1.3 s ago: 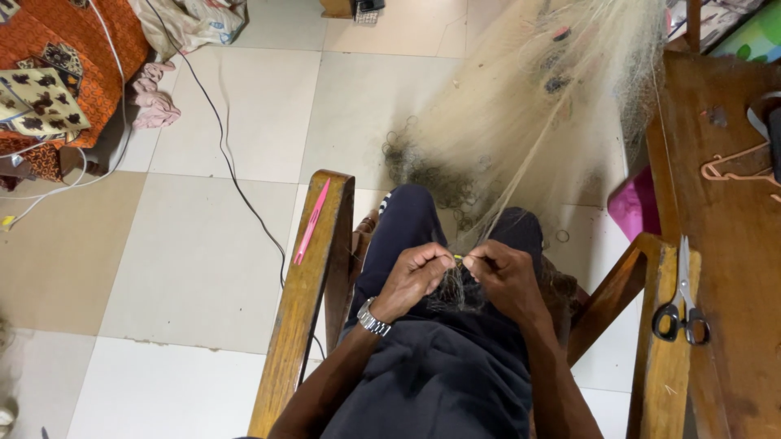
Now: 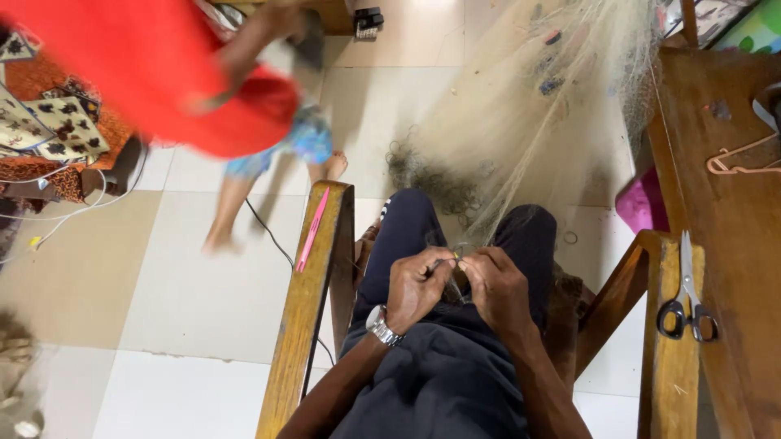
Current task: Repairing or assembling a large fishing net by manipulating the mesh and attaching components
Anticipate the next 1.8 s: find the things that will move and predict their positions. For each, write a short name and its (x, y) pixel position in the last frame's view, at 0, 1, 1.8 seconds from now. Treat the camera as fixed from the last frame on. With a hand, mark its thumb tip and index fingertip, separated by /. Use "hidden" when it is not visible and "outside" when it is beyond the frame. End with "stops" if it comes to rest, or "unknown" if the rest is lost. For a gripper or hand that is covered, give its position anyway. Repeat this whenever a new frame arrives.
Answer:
right hand: (462, 267)/(465, 264) (464, 270)/(466, 270) (477, 260)/(476, 265)

